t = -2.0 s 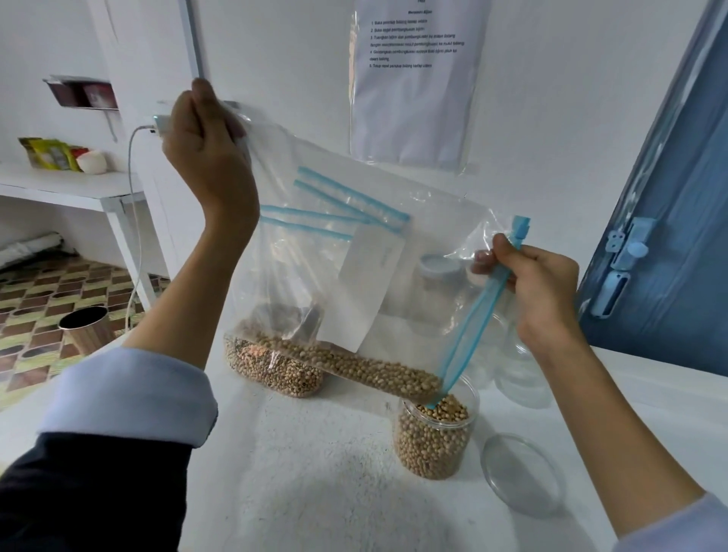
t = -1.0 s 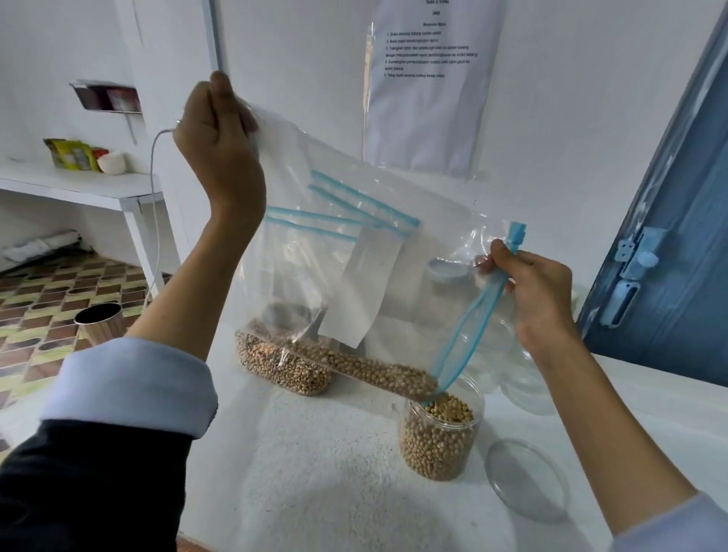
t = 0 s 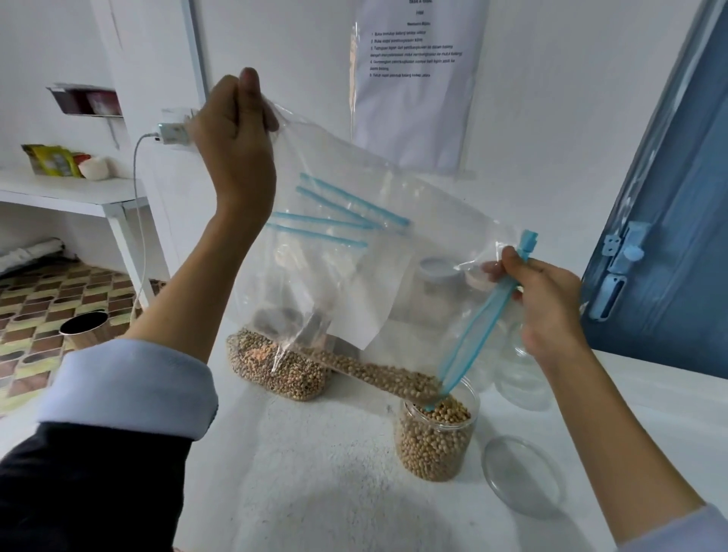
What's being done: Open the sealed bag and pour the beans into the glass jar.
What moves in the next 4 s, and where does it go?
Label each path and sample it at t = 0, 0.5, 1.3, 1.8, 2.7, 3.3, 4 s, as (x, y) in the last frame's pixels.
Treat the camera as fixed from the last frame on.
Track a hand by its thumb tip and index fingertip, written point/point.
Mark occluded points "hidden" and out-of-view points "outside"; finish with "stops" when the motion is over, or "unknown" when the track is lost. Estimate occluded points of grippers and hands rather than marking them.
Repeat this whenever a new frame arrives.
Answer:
left hand: (244, 65)/(264, 117) (247, 54)/(265, 108) (246, 51)/(268, 108) (255, 51)/(274, 107) (280, 195)/(274, 159) (273, 195)/(257, 160) (279, 154)/(290, 172)
right hand: (505, 246)/(497, 261) (504, 246)/(495, 264) (503, 250)/(491, 264) (499, 254)/(491, 262) (493, 264)/(490, 269) (502, 265)/(499, 269) (512, 270)/(504, 272)

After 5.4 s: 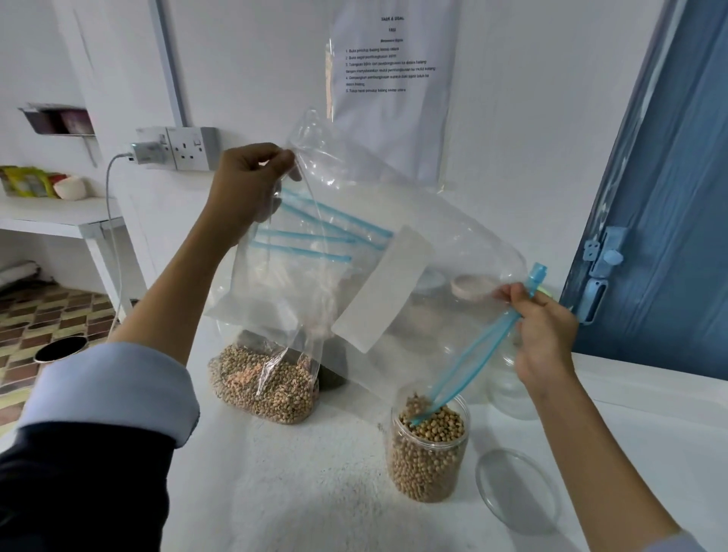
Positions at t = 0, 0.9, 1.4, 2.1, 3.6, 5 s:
clear zip bag with blue seal (soybean bag): (378, 287) (379, 277) (387, 279) (386, 272) (589, 353) outside
long white cardboard box: (657, 385) (657, 385) (657, 385) (657, 385) (657, 385) (643, 390)
left hand: (290, 152)/(298, 176) (315, 131)/(322, 158) (324, 126)/(330, 154) (322, 124)/(324, 154) (445, 272)/(451, 275) (679, 490)/(630, 436)
right hand: (506, 283)/(501, 284) (494, 292)/(489, 291) (509, 295)/(503, 293) (502, 292)/(496, 292) (689, 304)/(684, 312) (693, 406)/(670, 400)

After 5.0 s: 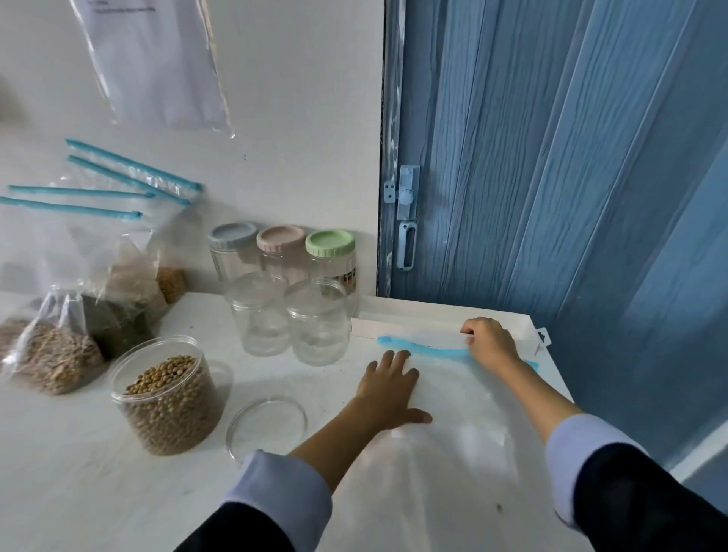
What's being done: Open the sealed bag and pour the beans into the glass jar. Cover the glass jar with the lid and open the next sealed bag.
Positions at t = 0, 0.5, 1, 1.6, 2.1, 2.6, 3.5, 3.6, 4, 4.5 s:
clear zip bag with blue seal (soybean bag): (444, 444) (448, 463) (431, 444) stops
clear jar of soybeans: (167, 398) (167, 398) (167, 398) (167, 398) (163, 400) (148, 411) (154, 422) (157, 424) (156, 411) (144, 434)
clear round lid: (266, 430) (266, 430) (266, 430) (261, 433) (203, 306) (148, 354) (137, 381) (138, 382) (133, 360) (120, 391)
long white cardboard box: (446, 327) (461, 322) (457, 342) (464, 342) stops
left hand: (431, 414)/(412, 370) (431, 417)/(411, 369) (425, 402)/(411, 360) (238, 325)/(239, 316) (156, 323)/(181, 333) (133, 345)/(170, 341) (135, 354)/(152, 356) (138, 356)/(152, 355) (129, 364)/(151, 363) (168, 370)/(164, 367)
right hand: (478, 337)/(465, 334) (501, 333)/(488, 328) (474, 343)/(472, 326) (232, 463)/(237, 390) (151, 327)/(206, 278) (134, 383)/(180, 350) (99, 412)/(116, 344) (106, 413)/(108, 350) (73, 384)/(141, 329) (70, 420)/(114, 366)

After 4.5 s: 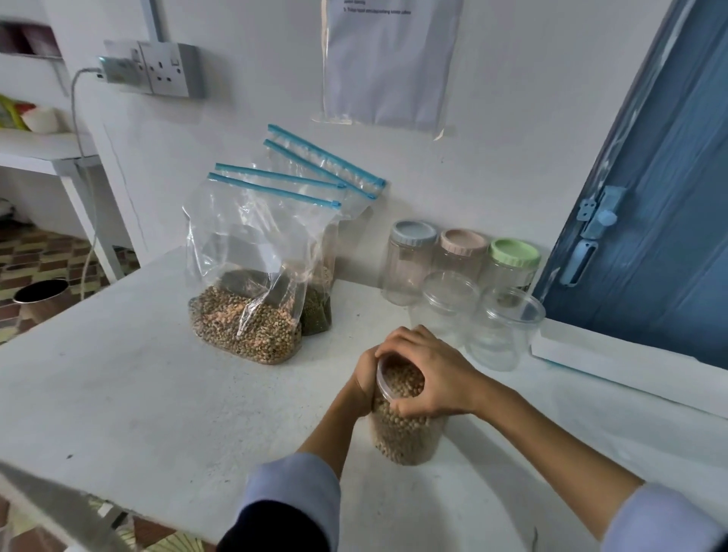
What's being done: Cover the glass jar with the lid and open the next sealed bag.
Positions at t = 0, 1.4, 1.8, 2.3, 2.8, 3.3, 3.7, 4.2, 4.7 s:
clear jar of soybeans: (407, 419) (511, 396) (546, 396) (538, 389) stops
clear round lid: (407, 378) (514, 357) (543, 358) (551, 363) stops
empty clear jar: (445, 307) (445, 307) (445, 307) (445, 312) (388, 355) (371, 367) (363, 372) (363, 371) (362, 380)
clear round lid: (450, 289) (450, 289) (450, 289) (453, 290) (396, 324) (372, 333) (345, 339) (350, 330) (349, 338)
left hand: (402, 359)/(409, 357) (477, 333)/(494, 351) (502, 343)/(532, 352) (476, 353)/(496, 347) (410, 353)/(357, 310) (375, 376)/(368, 330) (364, 382)/(362, 332) (361, 372)/(364, 330) (363, 386)/(356, 325)
right hand: (388, 399)/(374, 351) (496, 400)/(489, 325) (530, 396)/(511, 325) (468, 327)/(460, 298) (371, 298)/(380, 285) (329, 317)/(347, 308) (309, 295)/(325, 327) (287, 307)/(315, 308) (319, 357)/(319, 313)

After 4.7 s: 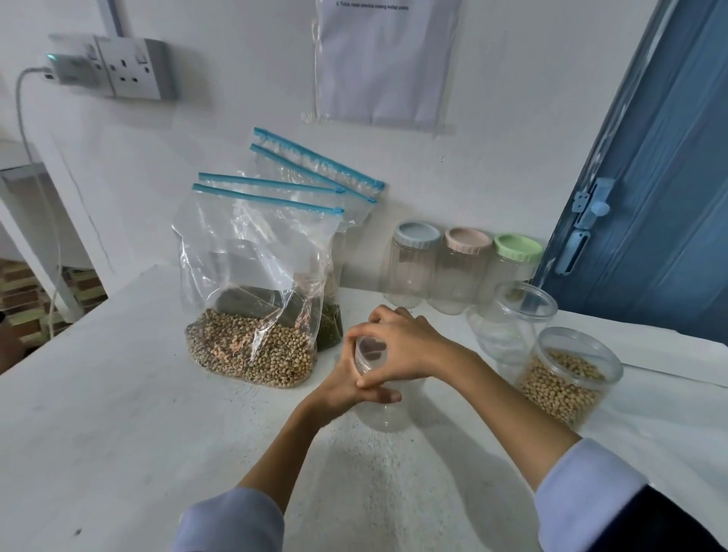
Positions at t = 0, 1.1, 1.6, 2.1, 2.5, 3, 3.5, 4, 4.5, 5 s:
empty clear jar: (389, 393) (390, 375) stops
clear round lid: (389, 355) (446, 382) stops
clear zip bag of speckled beans: (255, 290) (255, 290) (255, 290) (271, 303) (275, 300) (272, 297) (274, 295) (269, 293) (260, 295) (254, 294)
left hand: (405, 402)/(380, 337) (400, 399)/(367, 336) (334, 313)/(340, 303) (317, 201)/(318, 202) (325, 198)/(326, 194) (319, 182)/(327, 182) (254, 181)/(260, 185) (209, 159)/(188, 142) (246, 198)/(262, 209) (215, 214)/(214, 213)
right hand: (354, 377)/(343, 329) (451, 375)/(458, 359) (398, 252)/(386, 247) (341, 214)/(336, 214) (333, 197)/(332, 191) (321, 188)/(327, 204) (353, 200)/(356, 202) (358, 203)/(352, 202) (268, 168)/(268, 209) (252, 202)/(250, 217)

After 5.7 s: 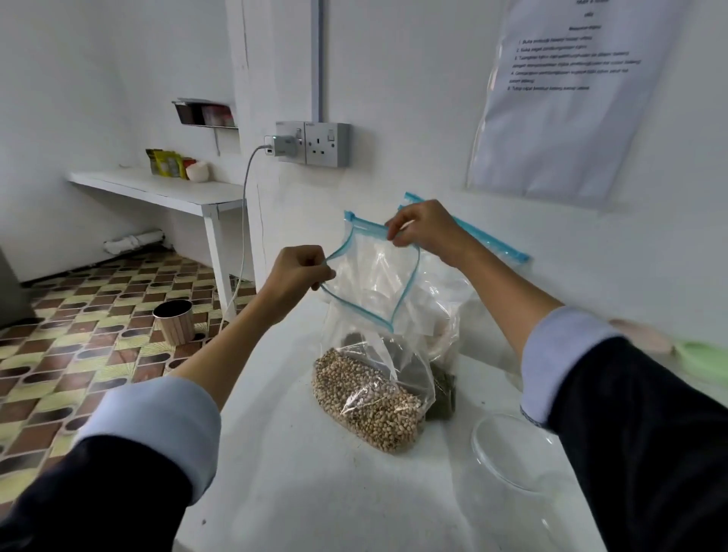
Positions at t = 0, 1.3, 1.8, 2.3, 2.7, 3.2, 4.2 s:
clear zip bag of speckled beans: (371, 341) (424, 334) (431, 326) (451, 307) (467, 314) (463, 313) (452, 319)
left hand: (329, 275)/(321, 279) (316, 335)/(335, 356) (311, 323)/(343, 341) (322, 302)/(324, 302) (337, 244)/(347, 252) (340, 213)/(349, 225) (334, 186)/(354, 202)
right hand: (399, 246)/(389, 239) (424, 228)/(429, 233) (428, 211)/(435, 215) (490, 177)/(486, 184) (586, 206)/(575, 215) (603, 232)/(600, 240) (625, 274)/(616, 282)

